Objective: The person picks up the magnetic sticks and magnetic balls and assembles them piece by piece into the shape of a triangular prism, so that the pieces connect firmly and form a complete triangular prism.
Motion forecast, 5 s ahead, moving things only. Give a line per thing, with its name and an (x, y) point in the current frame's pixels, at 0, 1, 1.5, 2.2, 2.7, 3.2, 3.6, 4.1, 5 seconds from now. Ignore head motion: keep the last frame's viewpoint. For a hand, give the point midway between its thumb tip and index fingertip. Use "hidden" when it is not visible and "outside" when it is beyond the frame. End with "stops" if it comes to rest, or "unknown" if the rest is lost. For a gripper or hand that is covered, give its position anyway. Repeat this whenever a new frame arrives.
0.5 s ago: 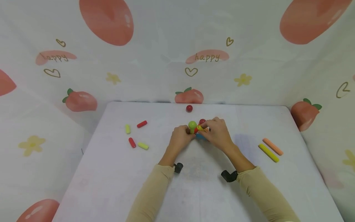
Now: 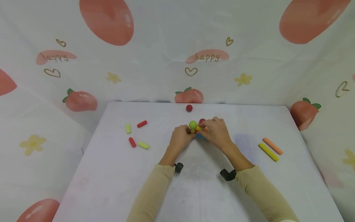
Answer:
long yellow magnetic stick: (199, 129) (203, 132) (203, 133) (203, 133) (203, 133) (204, 134) (204, 134) (201, 133) (197, 131)
short red magnetic stick: (142, 124) (142, 124) (142, 124) (167, 110) (203, 122) (205, 128) (204, 129) (201, 127) (196, 124)
left hand: (192, 135) (191, 135) (143, 117) (166, 111) (202, 123) (204, 129) (199, 130) (191, 126) (191, 140)
right hand: (198, 131) (207, 138) (207, 139) (207, 139) (207, 138) (207, 138) (206, 137) (203, 141) (207, 139)

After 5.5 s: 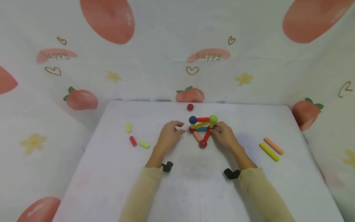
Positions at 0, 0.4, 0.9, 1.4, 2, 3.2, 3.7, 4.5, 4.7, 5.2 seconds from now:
magnetic stick-and-ball structure: (202, 130) (204, 129) (206, 128) (209, 126) (212, 127) (212, 126) (209, 125) (207, 126) (207, 126) (202, 124)
long yellow magnetic stick: (202, 125) (204, 124) (206, 123) (210, 123) (214, 123) (213, 121) (209, 120) (207, 120) (207, 120) (198, 120)
short red magnetic stick: (203, 120) (206, 118) (208, 118) (212, 117) (216, 117) (214, 116) (210, 115) (209, 115) (208, 115) (196, 117)
short lime-green magnetic stick: (144, 144) (144, 144) (153, 141) (199, 134) (206, 135) (209, 137) (209, 137) (209, 137) (209, 137) (213, 128)
red magnetic ball: (190, 107) (190, 107) (190, 107) (190, 107) (190, 107) (196, 117) (211, 130) (211, 132) (211, 131) (214, 122)
left hand: (181, 128) (145, 141) (153, 141) (198, 134) (195, 130) (196, 117) (210, 131) (191, 121) (196, 124) (193, 136)
right hand: (209, 129) (211, 131) (213, 132) (215, 134) (220, 133) (220, 130) (216, 127) (214, 139) (207, 144) (211, 133)

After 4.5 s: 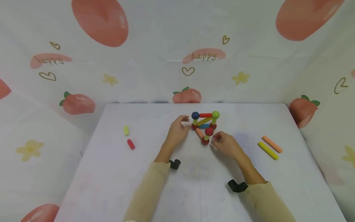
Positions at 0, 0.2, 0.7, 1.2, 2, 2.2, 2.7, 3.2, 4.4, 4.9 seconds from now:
magnetic stick-and-ball structure: (205, 126) (205, 126) (199, 125) (200, 124) (200, 123) (200, 123) (200, 124) (196, 123) (197, 124) (201, 124)
long yellow magnetic stick: (204, 121) (204, 121) (196, 120) hidden hidden hidden hidden hidden hidden hidden
short red magnetic stick: (206, 115) (205, 115) (193, 118) stops
short lime-green magnetic stick: (207, 138) (207, 138) (210, 128) (211, 127) (211, 127) (211, 127) (211, 127) hidden hidden (212, 126)
red magnetic ball: (209, 132) (209, 131) (211, 122) (211, 121) (212, 120) (212, 120) (210, 122) hidden hidden (214, 119)
long yellow magnetic stick: (268, 150) (268, 150) (268, 150) (268, 150) (260, 146) (243, 146) (211, 112) (199, 122) (202, 127) (202, 127)
left hand: (189, 122) (193, 125) (191, 137) stops
right hand: (212, 140) (206, 144) (209, 133) (235, 135) (260, 149) (246, 149) (209, 114) (199, 124) (198, 130) (208, 124)

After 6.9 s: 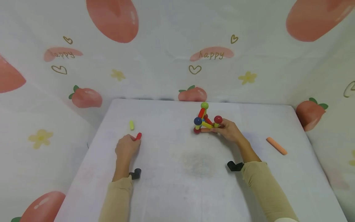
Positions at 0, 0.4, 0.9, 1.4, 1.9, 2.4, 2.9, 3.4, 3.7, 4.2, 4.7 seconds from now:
short lime-green magnetic stick: (216, 125) (216, 125) (217, 125) (217, 124) (216, 126) (209, 130) (205, 134) (196, 130) stops
red magnetic ball: (218, 120) (218, 119) (218, 119) (218, 119) (217, 120) (212, 123) (207, 127) (199, 125) (198, 124) stops
long yellow magnetic stick: (207, 125) (207, 125) (209, 126) (210, 126) (208, 127) (201, 125) (199, 127) hidden hidden hidden hidden
short red magnetic stick: (139, 136) (178, 116) (209, 117) (209, 121) (207, 120) (203, 119) (201, 120) (198, 116) stops
long orange magnetic stick: (277, 146) (277, 146) (277, 146) (277, 146) (277, 146) (277, 146) (277, 146) (277, 146) (277, 146) (272, 141) (250, 123)
left hand: (134, 142) (174, 119) (205, 119) (205, 121) (201, 119) (189, 121) (194, 132) (195, 133) (194, 132) stops
right hand: (211, 128) (213, 128) (212, 128) (213, 129) (212, 129) (214, 124) (211, 125) (220, 126) (246, 129) (273, 144) (250, 126)

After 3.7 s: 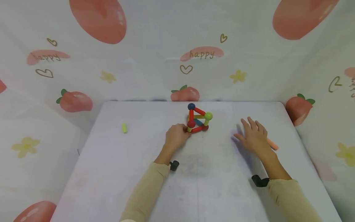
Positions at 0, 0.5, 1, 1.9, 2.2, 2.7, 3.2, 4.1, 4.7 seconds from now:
long orange magnetic stick: (273, 145) (264, 138) (242, 121) (198, 123) (195, 126) (193, 124) (197, 125) stops
left hand: (188, 132) (186, 131) (186, 131) (187, 131) (186, 131) (186, 132) (186, 130) (186, 127) (138, 119)
right hand: (238, 127) (265, 140) (242, 124) (194, 124) (195, 126) (193, 124) (202, 129) stops

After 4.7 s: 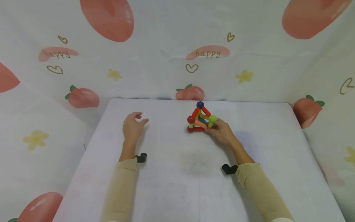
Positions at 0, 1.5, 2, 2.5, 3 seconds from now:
short lime-green magnetic stick: hidden (188, 110) (204, 118) stops
left hand: (143, 116) (185, 112) (201, 118) (200, 118) (191, 120)
right hand: (205, 130) (206, 130) (206, 130) (206, 130) (208, 117)

